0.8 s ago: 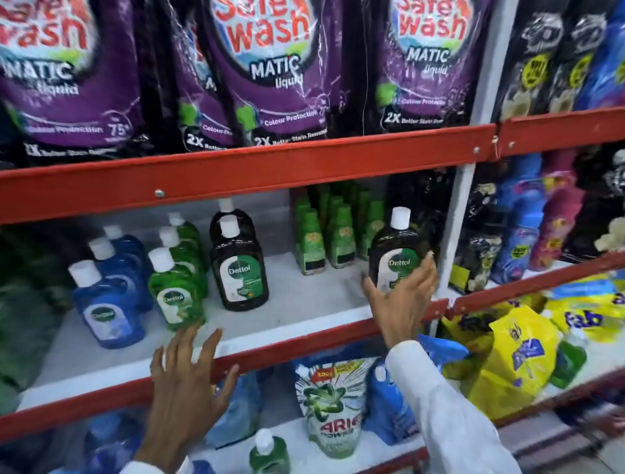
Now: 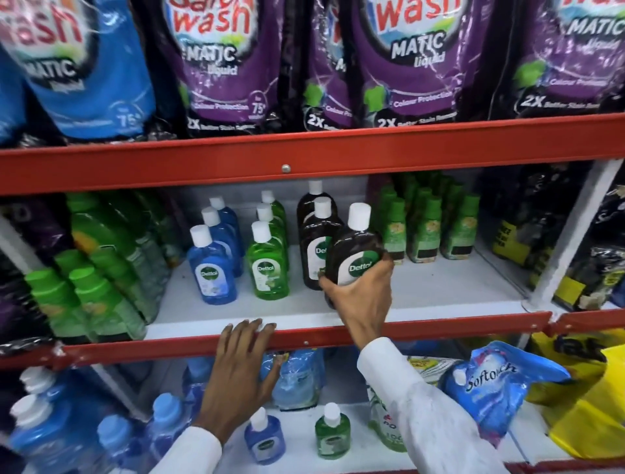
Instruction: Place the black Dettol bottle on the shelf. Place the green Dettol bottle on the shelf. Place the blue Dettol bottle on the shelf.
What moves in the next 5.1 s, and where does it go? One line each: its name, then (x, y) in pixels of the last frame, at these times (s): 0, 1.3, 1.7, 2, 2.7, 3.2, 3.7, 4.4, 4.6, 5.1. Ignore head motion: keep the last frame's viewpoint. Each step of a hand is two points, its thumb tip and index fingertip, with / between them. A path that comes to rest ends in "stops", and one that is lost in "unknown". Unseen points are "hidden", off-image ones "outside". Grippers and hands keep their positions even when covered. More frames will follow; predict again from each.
black Dettol bottle: (354, 262) (332, 269) stops
green Dettol bottle: (333, 435) (330, 429) (311, 386) (263, 297) (257, 288) stops
blue Dettol bottle: (265, 440) (265, 440) (265, 440) (265, 440) (265, 440) (265, 437) (251, 411) (200, 290) stops
left hand: (280, 360)/(271, 330) (229, 373)/(226, 327) (214, 376)/(215, 328) (217, 380)/(215, 331) (208, 384)/(213, 333) (191, 388)/(191, 334) (172, 380)/(175, 331) (166, 382)/(172, 336) (164, 381)/(172, 335) (177, 316)/(174, 295)
right hand: (319, 276)/(376, 256) (306, 437)/(341, 414) (282, 388)/(330, 367) (233, 300)/(286, 275) (232, 294)/(285, 274) (238, 447)/(280, 406) (205, 423)/(252, 389) (162, 290)/(208, 276) (160, 292)/(212, 273) (205, 316)/(223, 294)

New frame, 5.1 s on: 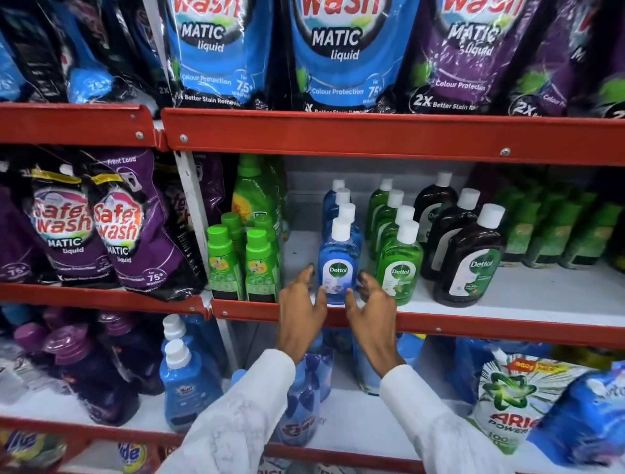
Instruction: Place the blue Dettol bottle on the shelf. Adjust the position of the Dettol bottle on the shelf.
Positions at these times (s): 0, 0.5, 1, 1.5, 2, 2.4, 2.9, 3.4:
left hand: (324, 286)/(316, 267) (332, 286)/(327, 275) (352, 297)/(355, 288) (382, 290)/(382, 280) (387, 291)/(380, 276) (432, 298)/(437, 288) (448, 285)/(439, 277) (446, 285)/(438, 280)
right hand: (348, 290)/(360, 272) (356, 285)/(363, 274) (408, 294)/(410, 289) (419, 288)/(415, 278) (422, 286)/(422, 276) (503, 294)/(508, 281) (488, 291)/(483, 279) (485, 294)/(483, 283)

